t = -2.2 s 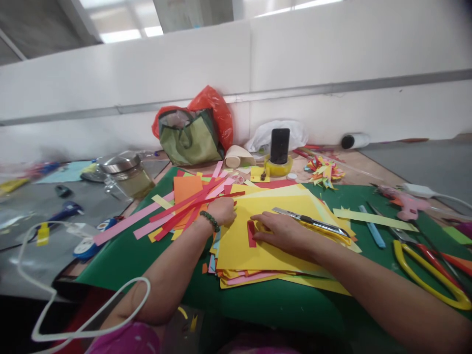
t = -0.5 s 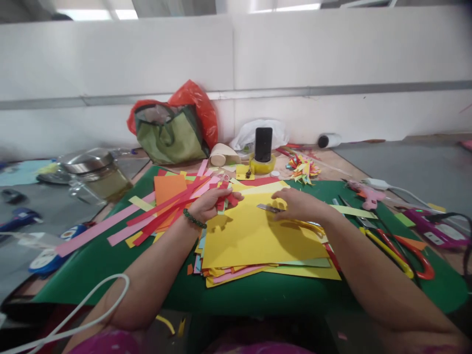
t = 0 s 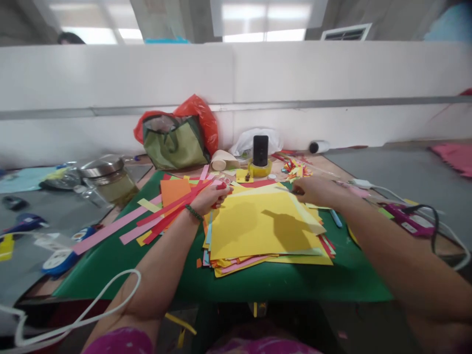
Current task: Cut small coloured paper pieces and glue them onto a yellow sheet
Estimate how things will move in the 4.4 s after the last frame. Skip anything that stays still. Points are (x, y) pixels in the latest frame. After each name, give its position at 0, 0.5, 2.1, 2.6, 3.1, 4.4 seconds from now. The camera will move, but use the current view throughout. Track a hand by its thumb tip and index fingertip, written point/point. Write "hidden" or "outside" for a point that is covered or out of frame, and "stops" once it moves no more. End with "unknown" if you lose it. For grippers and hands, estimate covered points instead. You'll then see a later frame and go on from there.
utility knife: (307, 210) (326, 207) (357, 215) stops
light green paper sheet: hidden hidden (268, 233) (293, 205) (340, 150) (258, 215)
yellow paper sheet: (261, 225) (261, 225) (265, 204) (255, 222) (263, 224) (263, 224)
long red paper strip: (181, 206) (178, 206) (175, 215) stops
left hand: (230, 191)/(230, 193) (213, 198)/(213, 193) (237, 217)/(233, 215) (235, 230)/(239, 231) (263, 250)/(268, 228) (222, 218)/(219, 213)
right hand: (299, 197)/(298, 197) (327, 209)/(324, 210) (281, 250)/(278, 251) unknown

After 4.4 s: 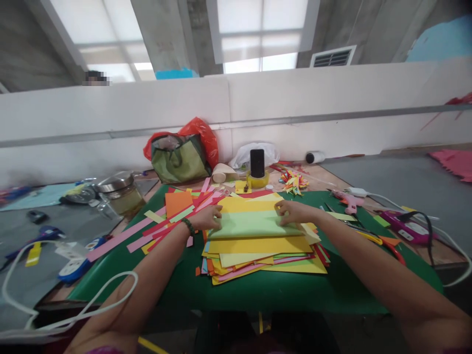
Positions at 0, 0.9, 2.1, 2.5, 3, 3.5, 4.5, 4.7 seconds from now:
light green paper sheet: (254, 224) (250, 207) (254, 200) (254, 200) (249, 201) (248, 200) (250, 221) (249, 222)
left hand: (221, 227)/(218, 222) (216, 199)/(215, 206) (217, 199)/(210, 203) (214, 198)/(208, 205) (215, 198)/(209, 203) (214, 197)/(209, 202) (218, 218)/(212, 221) (216, 218)/(217, 216)
right hand: (278, 224)/(285, 219) (280, 200)/(285, 199) (287, 186)/(292, 186) (287, 188)/(294, 186) (288, 185)/(295, 185) (289, 184)/(295, 183) (281, 208)/(279, 203) (281, 210)/(276, 202)

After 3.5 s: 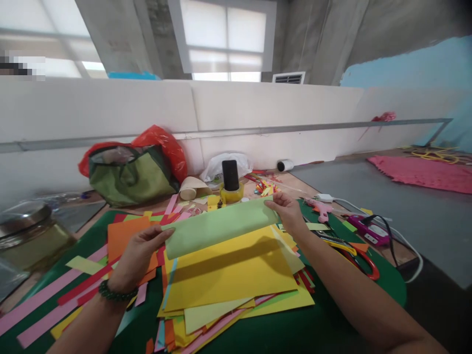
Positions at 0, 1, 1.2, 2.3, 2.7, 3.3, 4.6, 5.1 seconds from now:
utility knife: (336, 241) (336, 241) (336, 241) (336, 241) (336, 241) (336, 241) (331, 247) (368, 259)
light green paper sheet: (220, 227) (226, 247) (225, 249) (231, 240) (235, 246) (227, 249) (235, 247) (236, 242)
left hand: (174, 230)/(168, 236) (184, 252)/(177, 257) (183, 251)/(184, 248) (230, 262)/(229, 235) (229, 260)/(234, 236) (188, 288)/(203, 278) (232, 264)/(227, 245) (249, 258)/(236, 231)
right hand: (264, 202)/(271, 200) (259, 226)/(256, 220) (259, 227)/(253, 218) (239, 259)/(235, 259) (267, 258)/(257, 256) (274, 257)/(260, 252) (313, 237)/(316, 237) (342, 243)/(337, 239)

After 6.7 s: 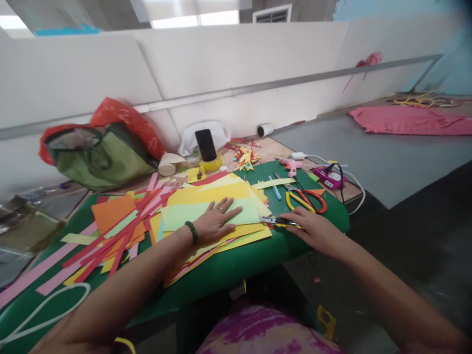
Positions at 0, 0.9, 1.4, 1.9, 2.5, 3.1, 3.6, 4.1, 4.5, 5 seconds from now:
utility knife: (281, 222) (286, 225) (283, 228) (294, 230) (287, 233) (283, 235) (280, 237) (267, 240) (263, 240) (258, 241)
left hand: (238, 226)/(242, 208) (247, 228)/(252, 210) (247, 228)/(251, 209) (255, 232)/(261, 213) (252, 231)/(258, 214) (252, 233)/(258, 214) unknown
right hand: (289, 225)/(279, 218) (296, 229)/(284, 222) (296, 230)/(284, 224) (308, 236)/(298, 228) (298, 236)/(287, 229) (292, 239)/(282, 232) (293, 242)/(284, 234) (282, 245)/(274, 237) (273, 246)/(265, 237) (267, 245)/(261, 238)

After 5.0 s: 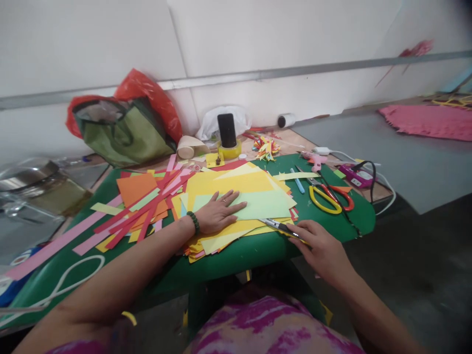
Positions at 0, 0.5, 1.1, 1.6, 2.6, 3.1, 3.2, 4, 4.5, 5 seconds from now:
utility knife: (282, 228) (272, 228) (282, 221) (274, 221) (248, 227) (237, 234) (235, 233) (211, 245) (304, 190) (313, 188)
right hand: (292, 233)/(284, 226) (286, 232)/(276, 226) (291, 224)/(283, 218) (287, 226)/(279, 220) (264, 233)/(255, 225) (257, 234)/(249, 227) (256, 233)/(248, 227) (244, 241)/(235, 234) (304, 193)/(303, 185) (260, 213)/(254, 214)

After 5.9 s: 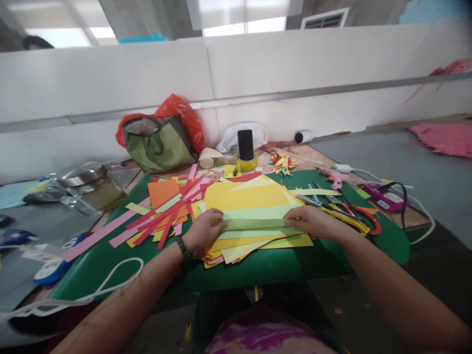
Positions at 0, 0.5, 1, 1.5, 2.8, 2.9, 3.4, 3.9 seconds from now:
light green paper sheet: (254, 219) (254, 217) (253, 217) (253, 207) (253, 203) (254, 202) (254, 203) (258, 204)
left hand: (227, 223)/(223, 229) (228, 223)/(223, 223) (221, 211)/(219, 204) (220, 210)/(212, 214) (219, 203)/(214, 206) (219, 204)/(214, 206) (219, 204)/(213, 206) (216, 206)/(211, 211)
right hand: (285, 220)/(285, 227) (282, 217)/(284, 214) (287, 219)/(290, 213) (286, 198)/(291, 195) (295, 189)/(296, 192) (295, 188)/(296, 193) (296, 188)/(299, 196) (296, 193)/(298, 196)

